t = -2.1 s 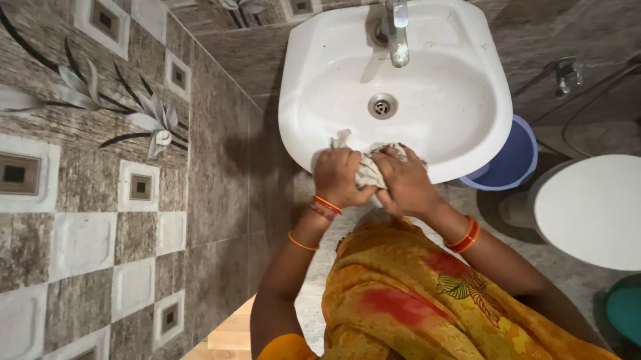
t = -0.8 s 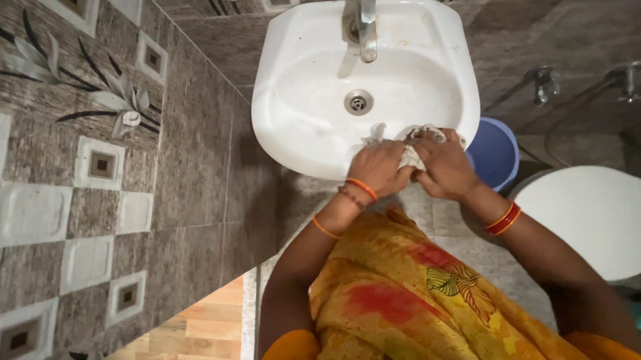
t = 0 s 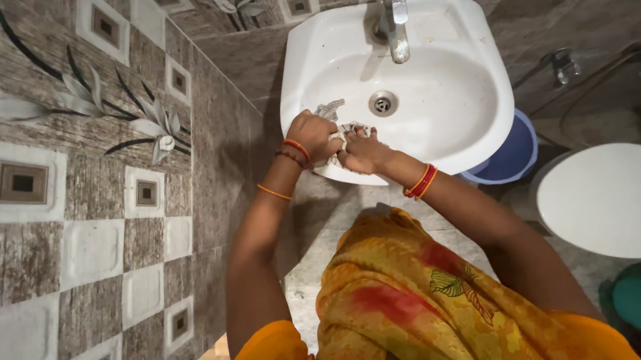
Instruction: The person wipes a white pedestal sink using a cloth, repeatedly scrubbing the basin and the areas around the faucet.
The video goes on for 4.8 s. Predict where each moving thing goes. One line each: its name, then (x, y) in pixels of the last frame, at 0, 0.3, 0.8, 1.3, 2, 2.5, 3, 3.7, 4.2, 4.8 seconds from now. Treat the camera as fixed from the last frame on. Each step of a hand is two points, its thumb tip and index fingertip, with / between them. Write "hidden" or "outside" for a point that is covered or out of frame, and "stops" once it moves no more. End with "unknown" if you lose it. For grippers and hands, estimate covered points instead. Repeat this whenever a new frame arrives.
off-white patterned cloth: (338, 138) (347, 145) (404, 165) (472, 139) (426, 164) (361, 170) (395, 171) (475, 140) (442, 154) (361, 161)
left hand: (338, 142)/(330, 140) (347, 149)/(338, 147) (402, 185)/(393, 164) (483, 162)/(464, 144) (423, 190)/(419, 160) (361, 195)/(355, 158) (406, 193)/(384, 164) (487, 173)/(471, 122) (442, 184)/(432, 154) (356, 184)/(351, 156)
right hand: (338, 154)/(343, 139) (352, 159)/(354, 147) (419, 184)/(410, 154) (486, 147)/(469, 127) (445, 190)/(436, 157) (379, 189)/(365, 155) (405, 191)/(398, 155) (484, 171)/(466, 134) (436, 189)/(435, 147) (361, 189)/(356, 148)

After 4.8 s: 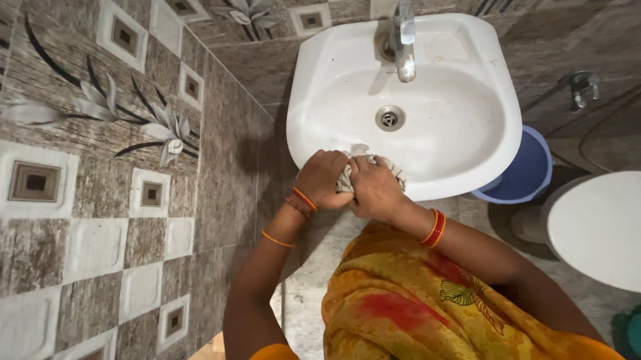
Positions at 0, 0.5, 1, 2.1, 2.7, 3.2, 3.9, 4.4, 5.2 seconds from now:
off-white patterned cloth: (356, 172) (375, 179) (458, 165) (356, 174) (369, 178) (462, 166) (431, 176) (352, 170) (444, 173)
left hand: (349, 194)/(346, 166) (380, 200)/(368, 170) (474, 193)/(454, 167) (358, 198)/(349, 166) (375, 199)/(359, 174) (476, 192)/(454, 170) (431, 208)/(424, 177) (358, 197)/(346, 165) (452, 199)/(433, 176)
right hand: (354, 199)/(352, 159) (383, 200)/(380, 165) (472, 195)/(456, 158) (360, 200)/(359, 167) (374, 201)/(372, 167) (467, 199)/(459, 157) (428, 206)/(431, 166) (353, 196)/(357, 167) (449, 202)/(446, 164)

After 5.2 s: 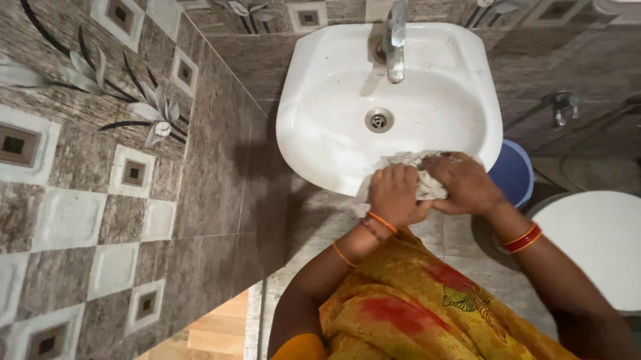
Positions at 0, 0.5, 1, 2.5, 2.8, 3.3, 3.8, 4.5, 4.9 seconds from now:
off-white patterned cloth: (423, 174) (446, 164) (389, 178) (456, 166) (438, 173) (343, 175) (349, 173) (457, 166) (440, 169)
left hand: (429, 200)/(412, 175) (454, 186)/(438, 166) (389, 202)/(385, 178) (466, 191)/(446, 169) (441, 205)/(428, 176) (341, 199)/(334, 170) (352, 194)/(338, 166) (466, 197)/(450, 172) (445, 203)/(434, 170)
right hand: (428, 203)/(426, 166) (449, 192)/(438, 160) (392, 208)/(391, 179) (456, 197)/(446, 158) (430, 204)/(434, 164) (340, 206)/(346, 175) (353, 198)/(353, 164) (459, 201)/(453, 161) (437, 202)/(437, 162)

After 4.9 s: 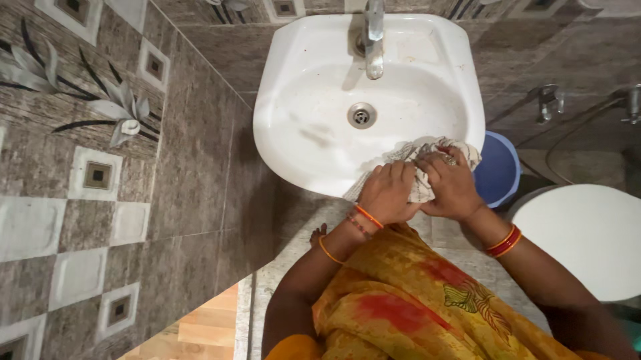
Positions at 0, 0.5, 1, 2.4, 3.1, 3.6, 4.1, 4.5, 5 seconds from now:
off-white patterned cloth: (419, 167) (344, 175) (317, 169) (359, 179) (323, 176) (407, 178) (448, 148) (422, 172) (334, 174)
left hand: (423, 201)/(412, 168) (347, 205)/(335, 171) (316, 196)/(309, 163) (355, 202)/(349, 176) (324, 196)/(311, 165) (413, 201)/(390, 176) (466, 177)/(438, 161) (423, 206)/(411, 174) (332, 196)/(325, 162)
right hand: (415, 201)/(416, 160) (345, 206)/(349, 167) (318, 200)/(320, 164) (356, 207)/(359, 171) (327, 205)/(328, 167) (413, 207)/(408, 172) (451, 185)/(440, 145) (414, 199)/(418, 163) (335, 197)/(340, 163)

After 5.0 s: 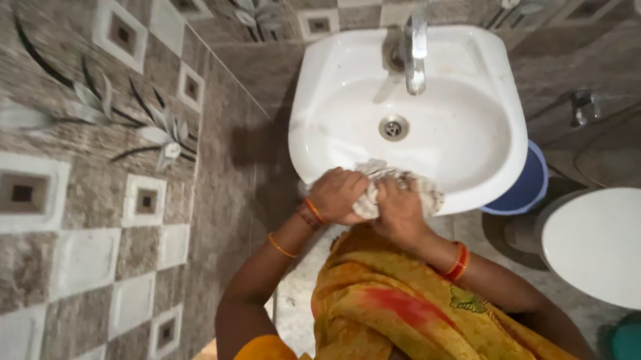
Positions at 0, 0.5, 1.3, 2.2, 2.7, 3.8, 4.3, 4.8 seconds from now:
off-white patterned cloth: (373, 192) (346, 180) (458, 190) (417, 197) (365, 195) (483, 174) (457, 189) (364, 192)
left hand: (372, 214)/(366, 181) (344, 207)/(339, 170) (467, 219)/(439, 195) (417, 223)/(410, 194) (366, 226)/(353, 189) (497, 199)/(471, 184) (463, 213)/(445, 192) (366, 214)/(354, 187)
right hand: (371, 213)/(377, 180) (346, 212)/(349, 175) (460, 221)/(450, 180) (413, 229)/(419, 186) (367, 224)/(365, 185) (487, 210)/(474, 173) (455, 218)/(455, 183) (359, 219)/(366, 189)

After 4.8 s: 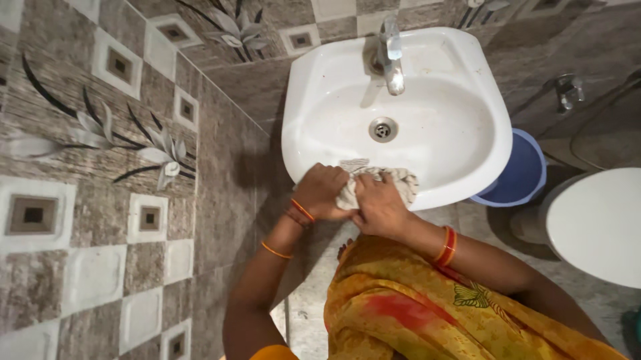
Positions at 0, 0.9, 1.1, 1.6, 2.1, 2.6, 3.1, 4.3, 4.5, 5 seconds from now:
off-white patterned cloth: (355, 187) (370, 189) (398, 192) (472, 159) (441, 180) (349, 179) (346, 178) (462, 164) (453, 173) (372, 176)
left hand: (358, 209)/(344, 183) (378, 207)/(356, 188) (407, 211)/(383, 194) (492, 184)/(466, 167) (448, 201)/(430, 185) (350, 201)/(339, 175) (350, 199)/(333, 174) (478, 180)/(455, 173) (464, 195)/(440, 166) (373, 196)/(360, 173)
right hand: (353, 215)/(357, 184) (375, 214)/(370, 182) (402, 216)/(397, 185) (479, 193)/(461, 160) (441, 209)/(438, 175) (343, 215)/(352, 179) (343, 210)/(352, 181) (466, 191)/(458, 162) (454, 196)/(448, 168) (370, 207)/(377, 176)

